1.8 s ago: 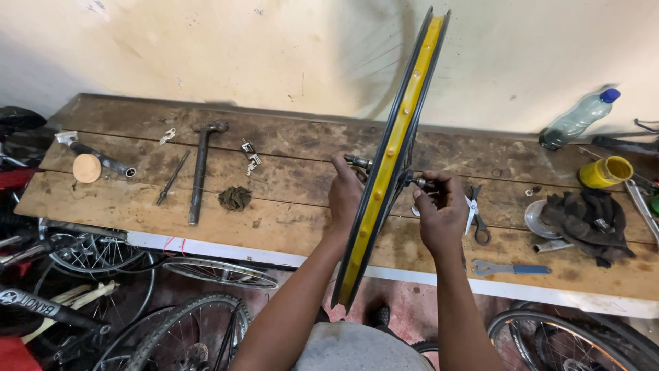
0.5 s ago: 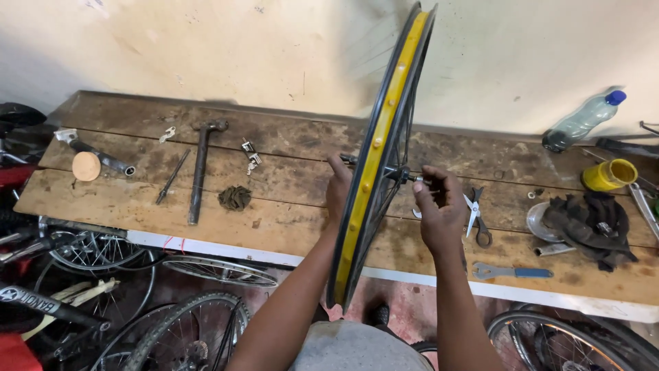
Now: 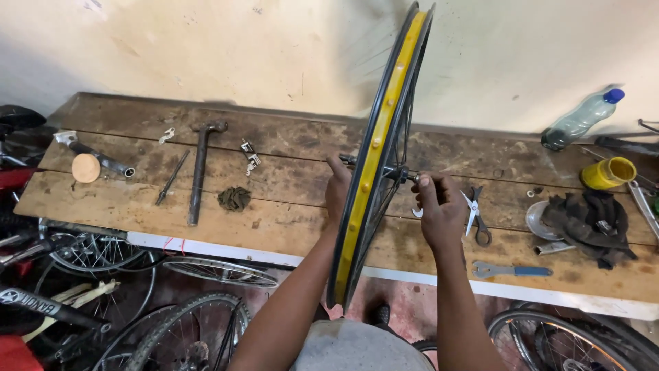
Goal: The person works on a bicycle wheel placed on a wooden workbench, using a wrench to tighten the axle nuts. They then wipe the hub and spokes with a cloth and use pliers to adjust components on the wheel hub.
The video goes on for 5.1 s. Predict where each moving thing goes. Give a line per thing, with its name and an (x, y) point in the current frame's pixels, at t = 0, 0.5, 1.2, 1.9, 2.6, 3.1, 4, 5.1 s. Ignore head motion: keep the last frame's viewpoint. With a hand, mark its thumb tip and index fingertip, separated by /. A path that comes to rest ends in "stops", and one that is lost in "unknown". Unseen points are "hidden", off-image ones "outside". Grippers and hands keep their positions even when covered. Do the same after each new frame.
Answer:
left hand: (356, 166)/(340, 161) (346, 159)/(352, 171) (357, 173)/(340, 161) (367, 177)/(343, 159) (341, 156)/(358, 178) (337, 158)/(353, 174) (360, 180)/(332, 159) (363, 178)/(338, 159)

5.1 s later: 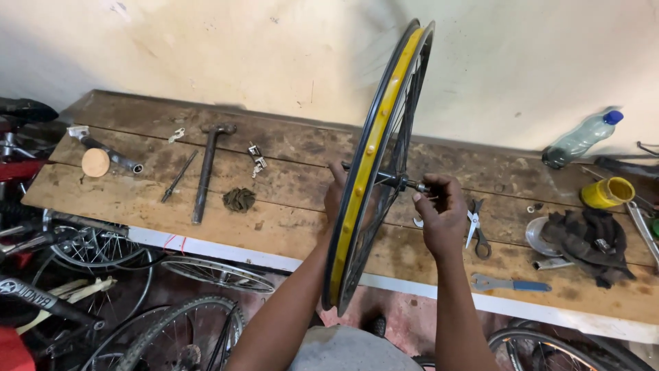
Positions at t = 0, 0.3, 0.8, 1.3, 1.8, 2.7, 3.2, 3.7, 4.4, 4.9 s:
right hand: (420, 193)/(428, 178) (422, 190)/(424, 184) (422, 192)/(425, 181) (422, 190)/(431, 180) (426, 189)/(431, 183) (429, 190)/(432, 182) (425, 189)/(422, 186) (429, 188)/(425, 191) (428, 193)/(435, 179) (435, 187)/(431, 185)

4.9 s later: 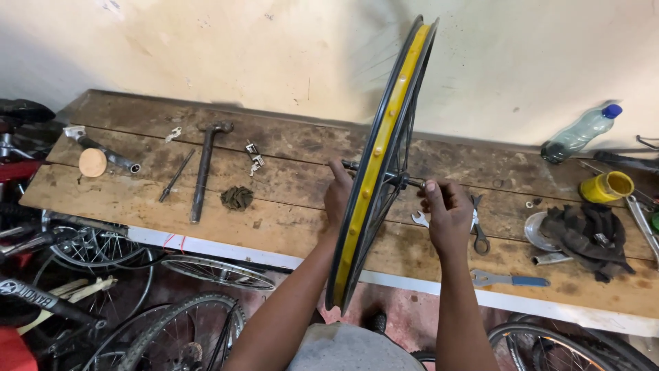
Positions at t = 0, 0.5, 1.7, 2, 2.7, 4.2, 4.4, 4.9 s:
left hand: (363, 181)/(339, 165) (354, 174)/(342, 167) (356, 183)/(337, 162) (354, 177)/(338, 164) (353, 181)/(331, 160) (377, 180)/(342, 167) stops
right hand: (431, 183)/(427, 181) (426, 186)/(424, 184) (426, 195)/(429, 182) (426, 197)/(431, 185) (425, 193)/(430, 184) (424, 193)/(428, 180) (428, 184)/(427, 178) (424, 190)/(424, 180)

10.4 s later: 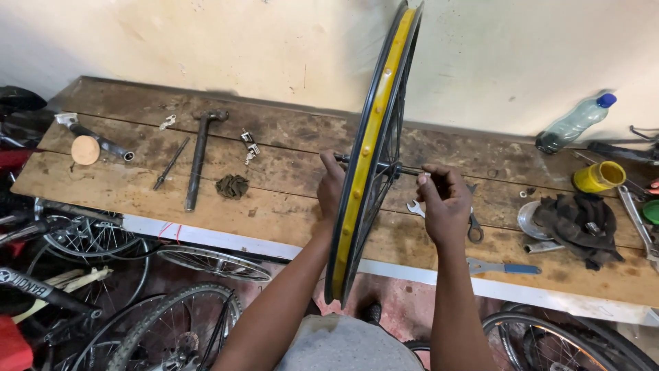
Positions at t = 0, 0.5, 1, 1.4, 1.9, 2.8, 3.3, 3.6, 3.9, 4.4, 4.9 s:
bicycle wheel with yellow rim tape: (375, 159) (370, 158) (369, 158) (370, 158) (372, 157) (371, 154) (362, 155) (363, 155) (360, 157) (339, 155) (312, 175)
threaded steel axle: (382, 166) (379, 165) (378, 165) (379, 165) (381, 164) (381, 161) (372, 162) (373, 162) (370, 163) (359, 159) (344, 180)
small metal cone nut: (426, 174) (424, 173) (423, 173) (426, 171) (426, 171) (432, 175) (419, 192) stops
left hand: (357, 177)/(333, 161) (362, 174)/(334, 158) (363, 174)/(336, 160) (358, 170)/(337, 161) (356, 170)/(336, 157) (361, 167)/(340, 157) (364, 171)/(331, 158) (365, 171)/(335, 160) (362, 166)/(329, 158) (357, 176)/(316, 160) (343, 190)/(321, 178)
right hand: (425, 176)/(425, 168) (423, 176)/(425, 169) (425, 172)/(423, 166) (427, 169)/(424, 168) (423, 176)/(430, 165) (430, 175)/(436, 167) (402, 215)/(401, 206) (402, 206)/(404, 198) (397, 205)/(403, 203) (374, 180)/(381, 169) (330, 196)/(365, 151)

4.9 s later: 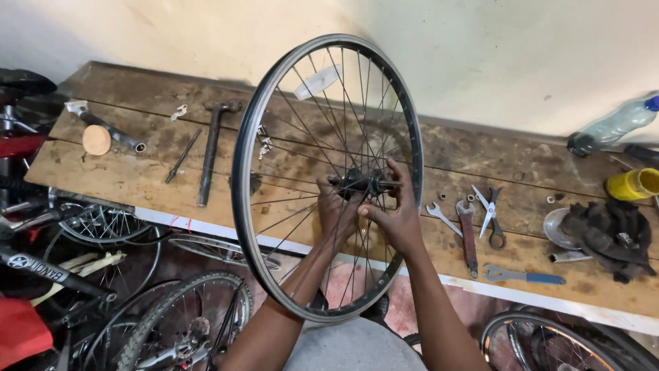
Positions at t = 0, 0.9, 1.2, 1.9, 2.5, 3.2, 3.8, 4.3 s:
bicycle wheel with yellow rim tape: (332, 178) (352, 182) (365, 188) (366, 181) (374, 180) (394, 175) (397, 180) (390, 179)
threaded steel axle: (364, 182) (379, 178) (394, 188) (392, 192) (385, 192) stops
left hand: (362, 193)/(339, 180) (356, 180)/(360, 178) (361, 183)/(372, 188) (359, 184)/(373, 189) (352, 191)/(368, 197) (347, 181)/(361, 192) (365, 183)/(363, 174) (356, 195)/(355, 176)
right hand: (352, 205)/(389, 156) (371, 198)/(400, 154) (370, 200)/(403, 158) (378, 199)/(412, 159) (386, 199)/(422, 160) (405, 193)/(443, 159) (411, 198)/(440, 168) (404, 197)/(439, 165)

